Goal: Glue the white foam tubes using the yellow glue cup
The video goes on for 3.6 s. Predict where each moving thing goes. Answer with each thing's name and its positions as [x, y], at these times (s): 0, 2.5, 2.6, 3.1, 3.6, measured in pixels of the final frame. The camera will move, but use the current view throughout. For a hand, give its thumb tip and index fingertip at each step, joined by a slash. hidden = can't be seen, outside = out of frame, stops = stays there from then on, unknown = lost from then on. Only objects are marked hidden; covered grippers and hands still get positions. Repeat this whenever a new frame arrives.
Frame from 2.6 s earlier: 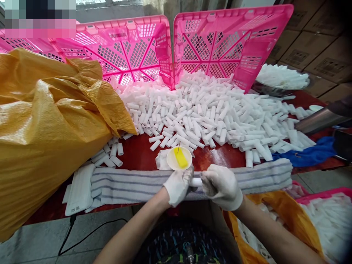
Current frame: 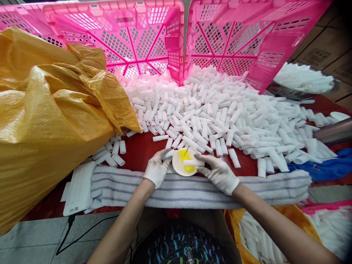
white foam tube: hidden hidden [166, 141] [170, 154] [168, 152]
white foam tube: hidden [229, 156] [208, 160] [192, 160] [192, 164]
left hand: [171, 157]/[170, 148] [168, 143]/[165, 138] [169, 143]/[166, 137] [170, 159]/[168, 152] [170, 155]/[167, 149]
right hand: [196, 164]/[193, 158] [229, 154]/[226, 145] [214, 157]/[209, 153] [197, 163]/[196, 160] [197, 165]/[193, 157]

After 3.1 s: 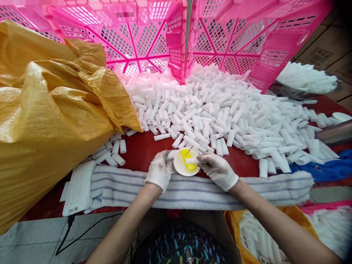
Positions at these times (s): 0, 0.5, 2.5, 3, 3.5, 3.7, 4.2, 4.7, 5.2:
white foam tube: hidden hidden hidden [210, 158] [193, 161] [193, 162] [194, 166] [202, 168] [208, 162]
white foam tube: hidden hidden hidden hidden [159, 146] [159, 146] [157, 142] [161, 147] [172, 158]
left hand: [171, 159]/[170, 152] [171, 156]/[168, 150] [137, 146]/[131, 140] [165, 146]/[165, 145] [163, 150]/[161, 140] [160, 145]/[157, 138] [159, 144]/[157, 141] [168, 150]/[165, 142] [175, 160]/[170, 151]
right hand: [199, 164]/[198, 161] [199, 166]/[195, 157] [223, 147]/[227, 151] [216, 159]/[210, 150] [199, 163]/[196, 156] [199, 165]/[197, 160] [199, 168]/[198, 164] [205, 169]/[206, 162] [210, 168]/[210, 162]

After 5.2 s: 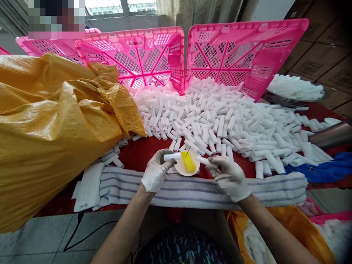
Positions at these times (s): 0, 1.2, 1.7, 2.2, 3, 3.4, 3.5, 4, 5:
white foam tube: [205, 161] [221, 202] hidden hidden hidden hidden hidden hidden hidden
white foam tube: [172, 157] [213, 199] hidden hidden hidden hidden hidden hidden hidden
white foam tube: [162, 156] [162, 156] [163, 154] [168, 157] [173, 155] [173, 155] [167, 156] [171, 162] [189, 174]
white foam tube: hidden [224, 166] [224, 166] [212, 164] [192, 160] [191, 164] [194, 164] [194, 167] [207, 171]
left hand: [175, 158]/[171, 151] [211, 182]/[214, 203] [166, 156]/[164, 149] [169, 156]/[165, 152] [172, 157]/[173, 151] [171, 157]/[169, 149] [171, 158]/[168, 152] [175, 164]/[174, 158] [197, 176]/[194, 170]
right hand: [206, 167]/[207, 162] [227, 193]/[223, 201] unknown

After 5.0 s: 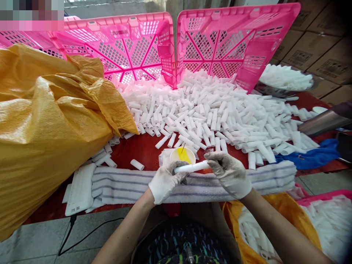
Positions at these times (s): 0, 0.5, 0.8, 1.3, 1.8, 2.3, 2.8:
thin metal pin: [183, 148] [183, 148] [183, 148] [183, 148] [183, 148] [173, 143] [175, 147]
striped towel: [194, 188] [194, 188] [180, 184] [173, 180] [179, 180] [186, 180] [186, 180]
white foam tube: [183, 169] [202, 180] hidden hidden hidden hidden hidden
white foam tube: [200, 166] [208, 181] hidden hidden hidden hidden hidden
left hand: [191, 171]/[189, 166] [203, 172]/[207, 179] [213, 201]/[221, 192] [210, 183]/[214, 168] [185, 176]/[180, 162] [182, 169]/[172, 143] [184, 167]/[172, 145]
right hand: [207, 162]/[206, 158] [209, 169]/[210, 180] [267, 183]/[267, 184] [237, 159]/[241, 152] unknown

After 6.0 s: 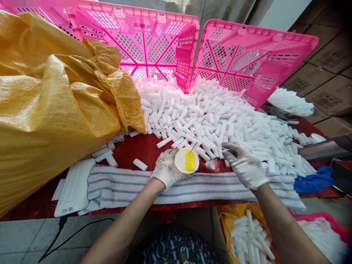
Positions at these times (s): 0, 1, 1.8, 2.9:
thin metal pin: [193, 148] [195, 148] [199, 154] [197, 165]
right hand: [219, 150]/[219, 143] [199, 138]/[198, 142] [205, 146]/[206, 148] [202, 156]/[201, 157]

